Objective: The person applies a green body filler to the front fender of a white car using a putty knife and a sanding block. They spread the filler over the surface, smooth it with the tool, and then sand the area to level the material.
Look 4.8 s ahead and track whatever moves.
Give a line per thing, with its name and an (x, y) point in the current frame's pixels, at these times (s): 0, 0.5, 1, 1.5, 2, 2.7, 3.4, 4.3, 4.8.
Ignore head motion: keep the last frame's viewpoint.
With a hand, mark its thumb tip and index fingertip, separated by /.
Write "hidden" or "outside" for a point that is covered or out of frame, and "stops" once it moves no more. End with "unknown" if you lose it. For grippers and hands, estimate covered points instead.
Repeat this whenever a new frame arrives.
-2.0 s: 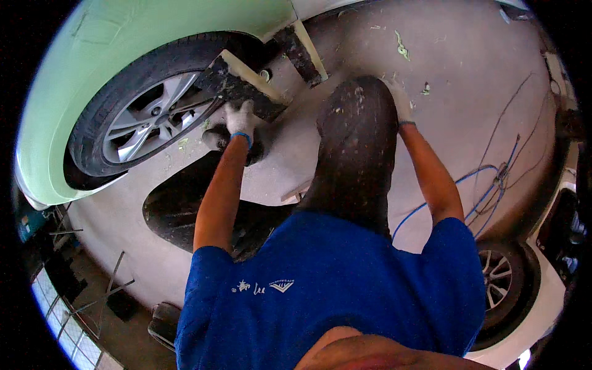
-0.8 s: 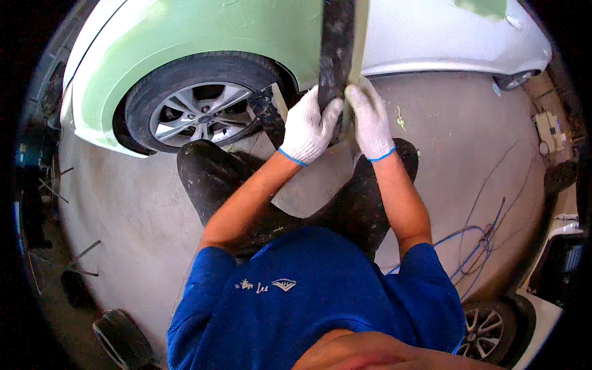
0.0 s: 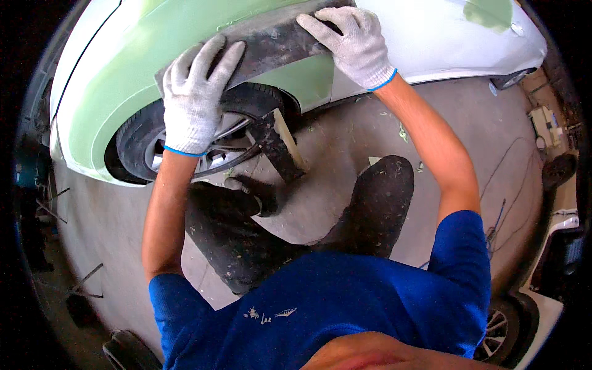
long dark steel filler spreader: (262, 44) (258, 38) (259, 36) (259, 31) (257, 31) (266, 63) (255, 33) (256, 34) (255, 42)
left hand: (209, 88)/(244, 46) (209, 80)/(241, 45) (208, 83)/(242, 42) (205, 82)/(239, 38) (207, 78)/(238, 38) (221, 105)/(250, 64) (207, 80)/(239, 39) (208, 79)/(240, 37) (209, 83)/(242, 44)
right hand: (332, 38)/(301, 22) (314, 34)/(286, 22) (316, 32)/(289, 18) (314, 28)/(287, 16) (314, 28)/(286, 16) (318, 56)/(293, 43) (315, 28)/(287, 15) (315, 26)/(286, 16) (313, 27)/(284, 19)

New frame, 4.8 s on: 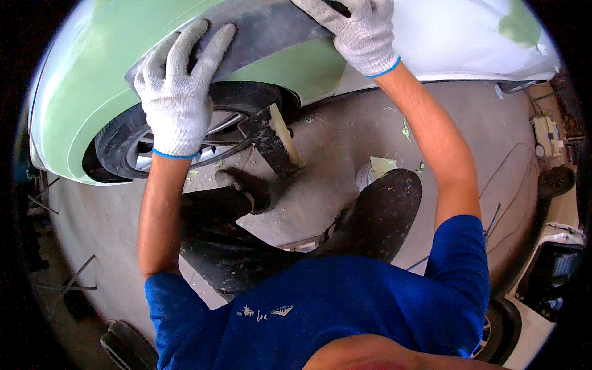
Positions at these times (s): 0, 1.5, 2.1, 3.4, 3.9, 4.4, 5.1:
long dark steel filler spreader: (252, 30) (268, 57) (291, 105) (260, 17) (261, 17) (254, 40) (293, 97)
left hand: (191, 82)/(233, 33) (213, 98)/(249, 53) (260, 133)/(277, 107) (200, 66)/(244, 15) (200, 69)/(246, 17) (211, 71)/(252, 25) (271, 119)/(287, 95)

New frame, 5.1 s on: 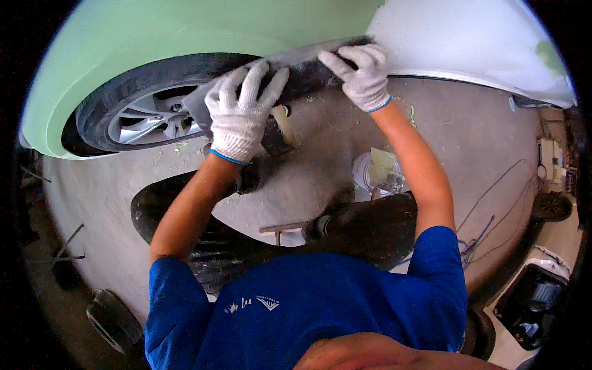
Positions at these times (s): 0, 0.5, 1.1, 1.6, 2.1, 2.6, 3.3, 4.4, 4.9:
long dark steel filler spreader: (291, 76) (290, 67) outside outside outside (237, 4) (283, 68) (302, 211) (173, 177)
left hand: (262, 100)/(283, 74) (241, 108)/(274, 66) (170, 51)/outside (160, 59)/outside (164, 44)/outside (170, 58)/outside (247, 97)/(268, 68) (298, 196)/(290, 185) (149, 191)/(144, 173)
right hand: (328, 62)/(325, 56) (359, 66)/(331, 48) outside outside outside outside (329, 54)/(317, 50) (319, 233)/(303, 220) (435, 172)/(439, 165)

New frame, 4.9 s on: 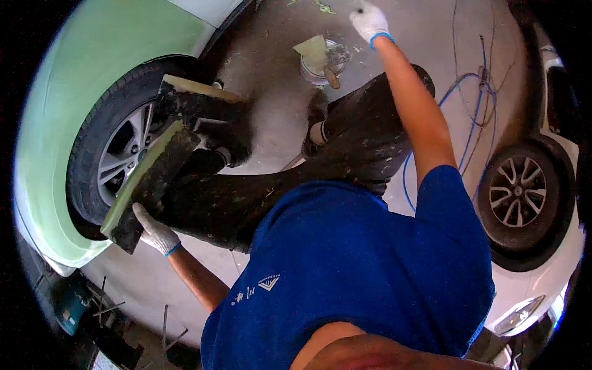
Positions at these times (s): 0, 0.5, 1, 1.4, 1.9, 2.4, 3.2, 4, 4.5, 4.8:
long dark steel filler spreader: (150, 185) (160, 179) (156, 179) (158, 180) (157, 191) stops
small green-coated handleless scraper: (336, 55) (335, 58) (310, 15) outside hidden hidden hidden hidden outside outside
left hand: (136, 204)/(133, 199) (147, 195)/(141, 192) (148, 195)/(143, 192) (149, 197)/(144, 193) (151, 206)/(147, 203) stops
right hand: (351, 15)/(352, 8) (329, 60)/(327, 56) (321, 23)/(320, 16) outside unknown

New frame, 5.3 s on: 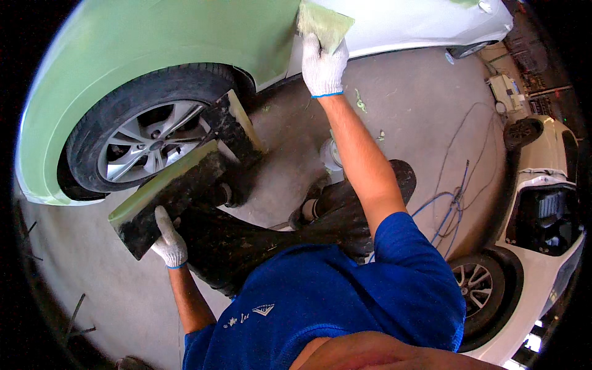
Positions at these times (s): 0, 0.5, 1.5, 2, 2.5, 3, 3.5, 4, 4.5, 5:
long dark steel filler spreader: (166, 196) (174, 183) (194, 186) (220, 213) (228, 218) (232, 228) (255, 223) (266, 214) (263, 202) (278, 131)
small green-coated handleless scraper: (324, 26) (313, 60) (315, 106) (371, 117) (288, 141) (265, 151) (252, 163) (277, 143) (277, 168) (387, 114)
left hand: (161, 208)/(152, 201) (158, 209)/(150, 204) (170, 194)/(153, 182) (181, 207)/(161, 187) (191, 208)/(170, 188) (217, 202)/(200, 183) (256, 214)/(252, 204) (254, 213)/(250, 190) (251, 203)/(245, 178) (270, 132)/(264, 128)
right hand: (311, 36)/(314, 27) (302, 68)/(307, 58) (330, 109)/(323, 96) (367, 123)/(354, 109) (302, 145)/(301, 125) (284, 151)/(284, 127) (272, 162)/(269, 134) (290, 159)/(286, 135) (288, 173)/(272, 156) (389, 106)/(387, 92)

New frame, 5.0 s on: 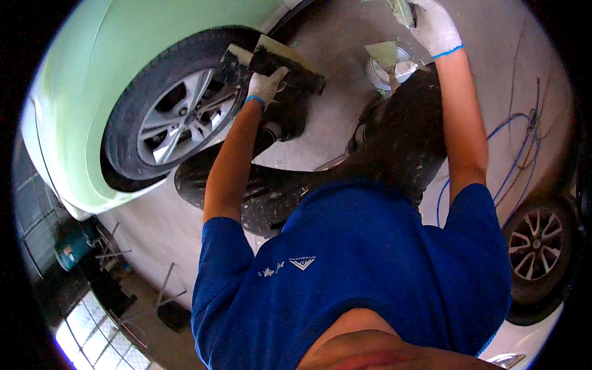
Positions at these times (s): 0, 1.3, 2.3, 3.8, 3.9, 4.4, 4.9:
long dark steel filler spreader: (287, 67) (299, 25) hidden hidden hidden hidden hidden
small green-coated handleless scraper: (401, 11) (415, 2) outside (313, 36) (303, 9) (218, 46) (256, 59)
triangular putty knife with wooden handle: (384, 56) (381, 58) (252, 33) (200, 124) (214, 126) (203, 174) (234, 232)
left hand: (287, 70)/(282, 67) (396, 93)/(385, 90) (318, 67)/(311, 57) (272, 110)/(265, 95) (282, 115)/(276, 100) (254, 139)/(253, 131) (263, 175)/(259, 167)
right hand: (397, 1)/outside (428, 9)/(424, 2) outside (332, 31)/(318, 2) (344, 26)/outside (269, 75)/(262, 12) (294, 85)/(279, 15)

